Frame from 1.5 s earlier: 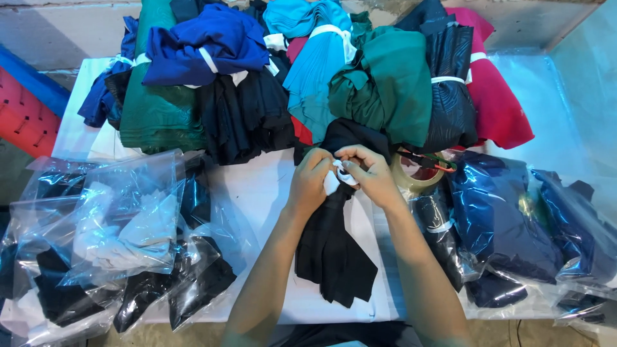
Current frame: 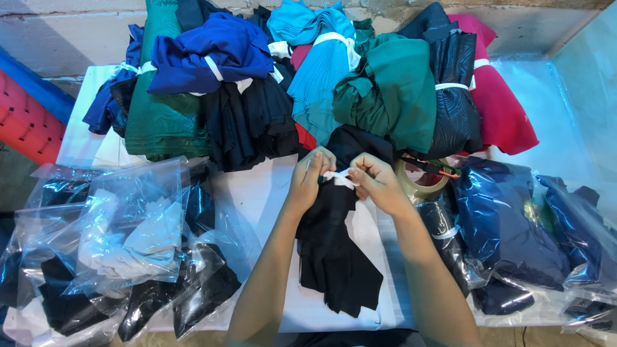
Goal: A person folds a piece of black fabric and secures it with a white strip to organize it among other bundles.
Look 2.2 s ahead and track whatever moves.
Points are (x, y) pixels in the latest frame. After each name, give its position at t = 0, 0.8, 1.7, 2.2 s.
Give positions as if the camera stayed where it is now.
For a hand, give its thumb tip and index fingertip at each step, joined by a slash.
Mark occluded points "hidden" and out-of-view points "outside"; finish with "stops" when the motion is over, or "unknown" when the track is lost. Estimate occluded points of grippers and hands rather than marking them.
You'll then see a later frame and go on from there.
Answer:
black fabric bundle: (335, 220) (326, 218) (319, 222) (322, 221)
white fabric strip: (338, 178) (334, 184) (317, 184) (313, 184)
left hand: (317, 148)/(321, 176) (291, 140)/(294, 165) (290, 135)/(297, 167) (277, 135)/(290, 164)
right hand: (351, 168)/(351, 178) (351, 189)/(363, 203) (331, 177)/(329, 198) (322, 191)/(325, 208)

